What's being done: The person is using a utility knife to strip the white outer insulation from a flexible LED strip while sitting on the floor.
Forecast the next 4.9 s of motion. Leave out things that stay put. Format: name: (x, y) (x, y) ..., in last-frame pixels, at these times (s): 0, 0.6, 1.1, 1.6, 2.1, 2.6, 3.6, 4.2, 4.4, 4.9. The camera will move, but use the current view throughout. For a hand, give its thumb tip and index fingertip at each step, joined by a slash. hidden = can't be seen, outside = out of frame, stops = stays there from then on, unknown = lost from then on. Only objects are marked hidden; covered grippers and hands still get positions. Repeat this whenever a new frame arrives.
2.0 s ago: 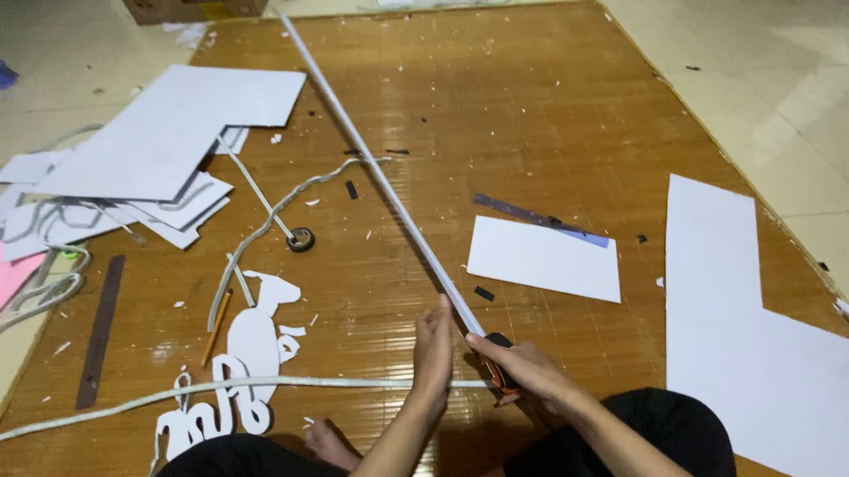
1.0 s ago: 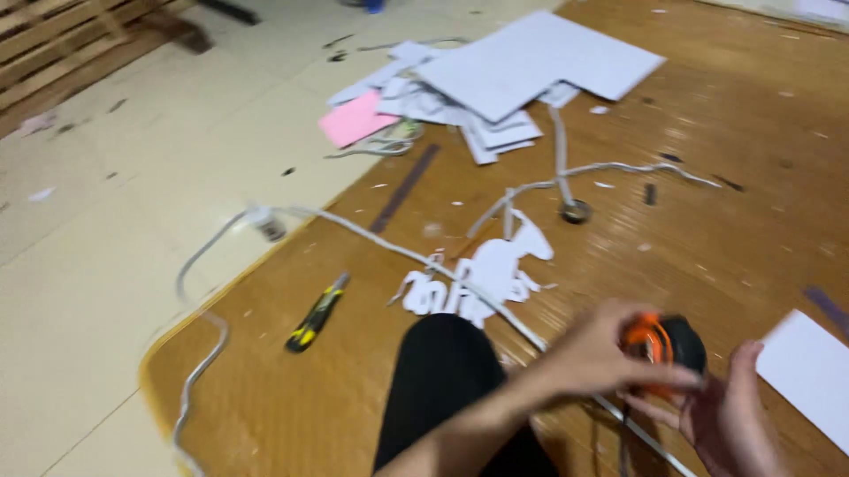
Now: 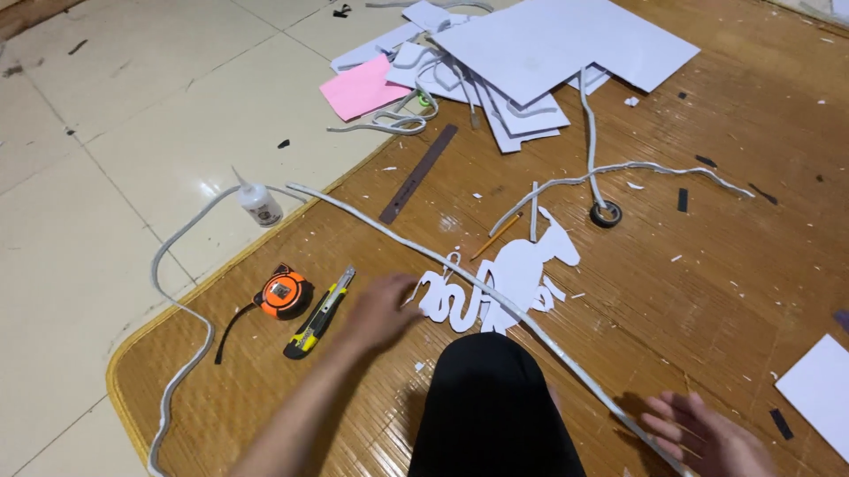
yellow and black utility knife: (320, 315) (320, 315) (320, 315) (320, 315) (320, 315) (320, 315) (844, 369) outside outside outside
white flexible LED strip: (491, 291) (519, 311) (520, 288) (632, 298) (594, 335) (659, 439) outside outside outside outside
white foam letter cutout: (455, 299) (422, 304) (431, 290) stops
left hand: (422, 304)/(415, 285) (398, 297)/(393, 267) (486, 292)/(480, 288) (686, 405)/(721, 349) (697, 377)/(715, 354) (396, 290)/(398, 273) (706, 391)/(707, 303) (828, 445)/(835, 434) (846, 452)/(837, 453) outside
right hand: (699, 398)/(667, 403) (672, 458)/(655, 444) (702, 450)/(697, 443) outside outside outside/(835, 406) outside outside outside outside/(806, 435)

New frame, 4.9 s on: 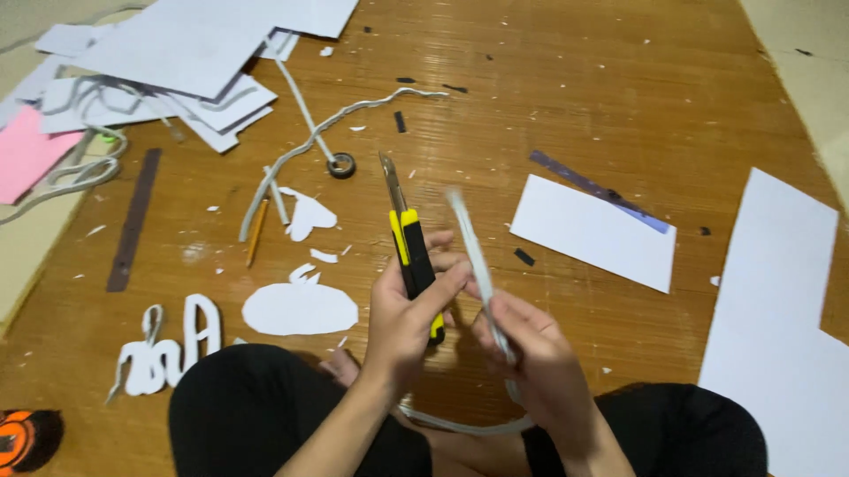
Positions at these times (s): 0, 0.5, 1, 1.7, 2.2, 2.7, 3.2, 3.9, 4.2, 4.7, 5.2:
yellow and black utility knife: (413, 254) (302, 221) (410, 272) (455, 260) (501, 308) (501, 318) (496, 319) (504, 326) (496, 325) stops
white flexible LED strip: (504, 344) (484, 338) (522, 303) (549, 304) (556, 297) (553, 313) (547, 316) (551, 324) (547, 325) stops
left hand: (464, 272)/(453, 234) (332, 198)/(333, 189) (455, 275)/(455, 266) (471, 287)/(453, 217) (515, 322)/(506, 249) (532, 327)/(509, 250) (522, 327)/(517, 257) (524, 343)/(518, 262) stops
right hand: (497, 306)/(460, 292) (492, 341)/(468, 356) (523, 318)/(496, 313) (544, 296)/(511, 260) (562, 298)/(525, 266) (569, 312)/(545, 319) (563, 315)/(525, 288) (571, 328)/(546, 329) (569, 323)/(542, 320) (565, 330)/(532, 320) (562, 325)/(526, 307)

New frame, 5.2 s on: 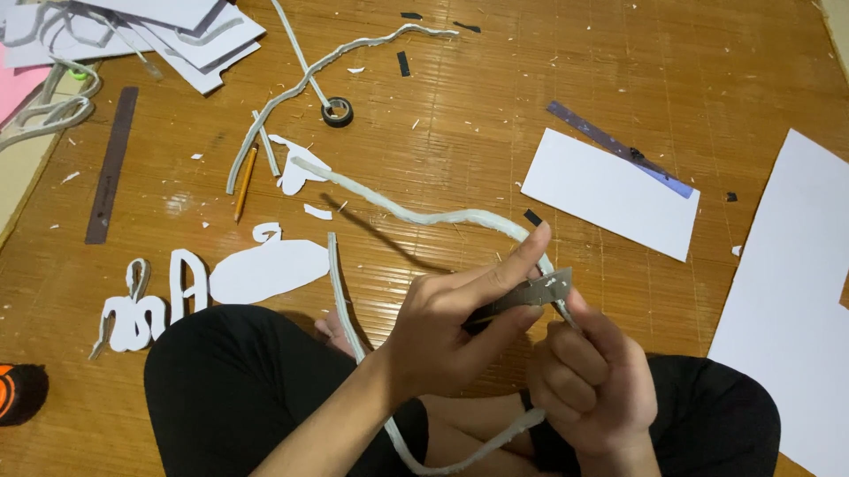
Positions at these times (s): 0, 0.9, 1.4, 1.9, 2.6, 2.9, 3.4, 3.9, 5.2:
yellow and black utility knife: (507, 303) (490, 288) (511, 312) (508, 303) (464, 261) (465, 266) (396, 223) (417, 237) (478, 281)
white flexible LED strip: (558, 299) (554, 292) (560, 291) (560, 297) (533, 285) (525, 284) (482, 248) (542, 194) (532, 261)
left hand: (534, 316)/(541, 236) (518, 294)/(532, 231) (540, 316)/(553, 250) (537, 294)/(552, 244) (516, 274)/(513, 213) (513, 288)/(512, 212) (441, 182)/(406, 120) (466, 227)/(410, 134) (509, 272)/(467, 186)
right hand: (581, 300)/(543, 280) (574, 289)/(538, 256) (583, 283)/(557, 280) (562, 293)/(510, 241) (547, 247)/(484, 246) (537, 236)/(479, 221) (479, 286)/(462, 264) (550, 232)/(540, 197) (552, 278)/(511, 246)

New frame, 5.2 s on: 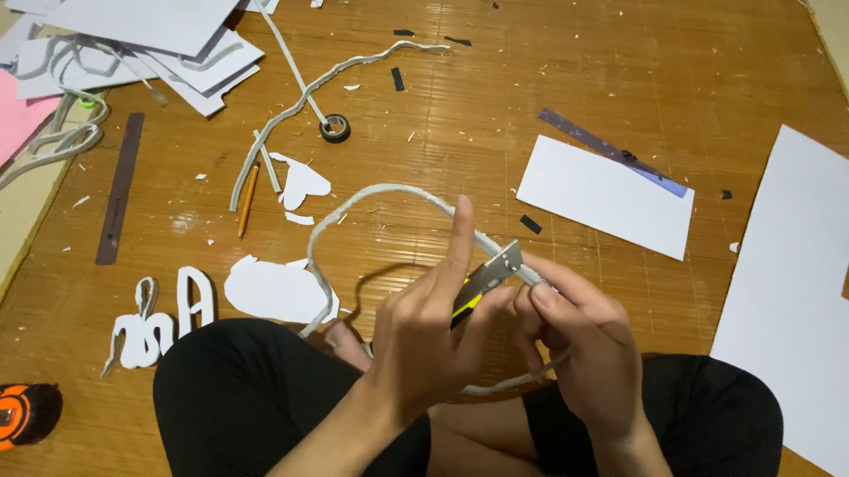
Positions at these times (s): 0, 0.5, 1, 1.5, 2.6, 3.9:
yellow and black utility knife: (471, 294) (476, 297) (472, 301) (472, 305) (484, 319) (478, 303)
white flexible LED strip: (525, 272) (526, 280) (522, 288) (513, 291) (536, 279) (538, 283)
left hand: (502, 284)/(457, 202) (510, 290)/(466, 200) (512, 294)/(465, 199) (507, 300)/(470, 204) (529, 332)/(517, 235) (526, 307)/(517, 227)
right hand: (545, 288)/(504, 257) (541, 301)/(505, 262) (538, 317)/(519, 273) (527, 338)/(514, 297) (563, 308)/(524, 269) (556, 308)/(530, 259)

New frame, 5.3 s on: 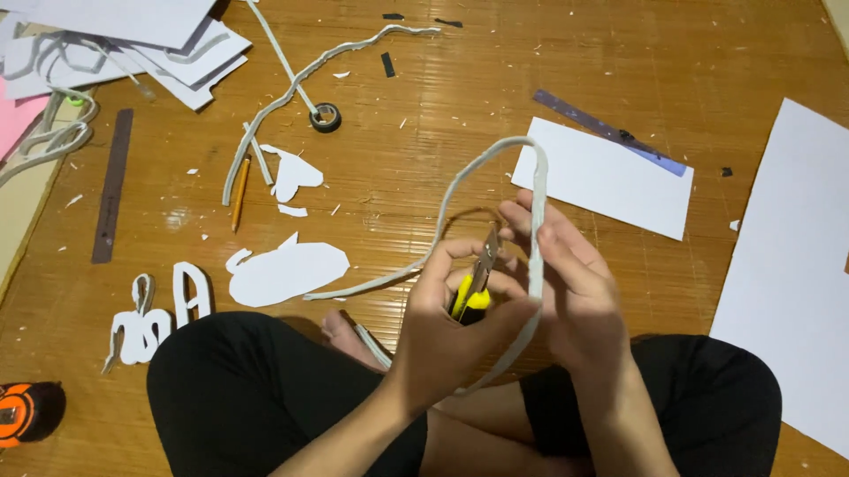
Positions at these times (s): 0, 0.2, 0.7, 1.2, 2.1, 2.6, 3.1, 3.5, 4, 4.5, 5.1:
yellow and black utility knife: (472, 291) (467, 286) (438, 284) (397, 271) (429, 257) (444, 269) (423, 271) (420, 273) (420, 277) (424, 272) (402, 274)
white flexible LED strip: (536, 252) (530, 254) (504, 248) (446, 256) (512, 236) (521, 239) (499, 248) (494, 249) (495, 248) (496, 243) (460, 236)
left hand: (527, 312)/(499, 254) (525, 310)/(497, 241) (492, 274)/(469, 229) (433, 219)/(396, 195) (484, 259)/(471, 224) (504, 269)/(488, 240) (489, 257)/(459, 231) (474, 259)/(444, 233) (472, 258)/(448, 235) (473, 263)/(457, 237) (438, 250)/(433, 220)
right hand: (547, 232)/(518, 194) (542, 230)/(524, 187) (518, 254)/(488, 209) (448, 327)/(439, 322) (527, 252)/(506, 219) (532, 249)/(506, 230) (518, 255)/(494, 237) (515, 260)/(502, 244) (514, 261)/(502, 247) (515, 261)/(495, 252) (499, 265)/(484, 247)

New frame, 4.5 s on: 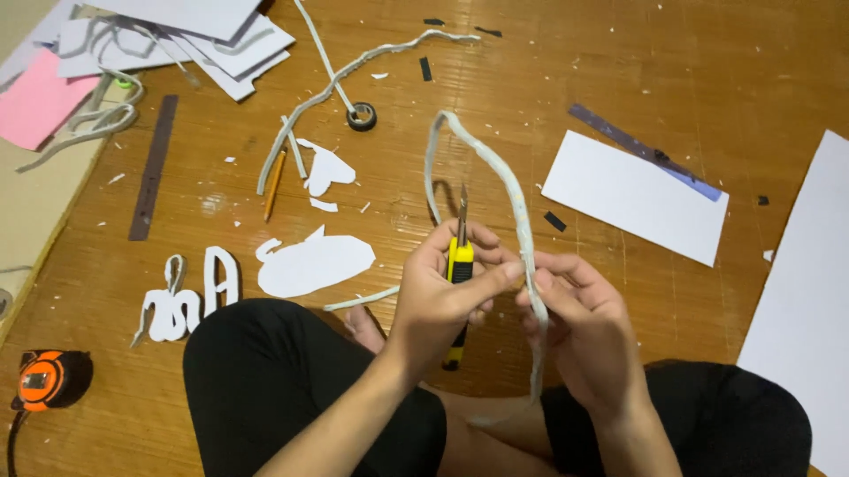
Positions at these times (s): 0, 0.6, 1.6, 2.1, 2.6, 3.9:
yellow and black utility knife: (459, 278) (435, 279) (199, 289) (192, 235) (182, 296) (224, 413)
white flexible LED strip: (527, 254) (497, 246) (369, 246) (340, 229) (326, 221) (326, 221)
white flexible LED strip: hidden outside outside outside outside (137, 304)
left hand: (510, 273)/(494, 246) (474, 257)/(469, 228) (167, 222)/(192, 203) (225, 223)/(224, 179) (203, 308)/(189, 281) (237, 344)/(226, 345)
right hand: (547, 273)/(527, 263) (530, 276)/(514, 257) (588, 251)/(568, 234) unknown

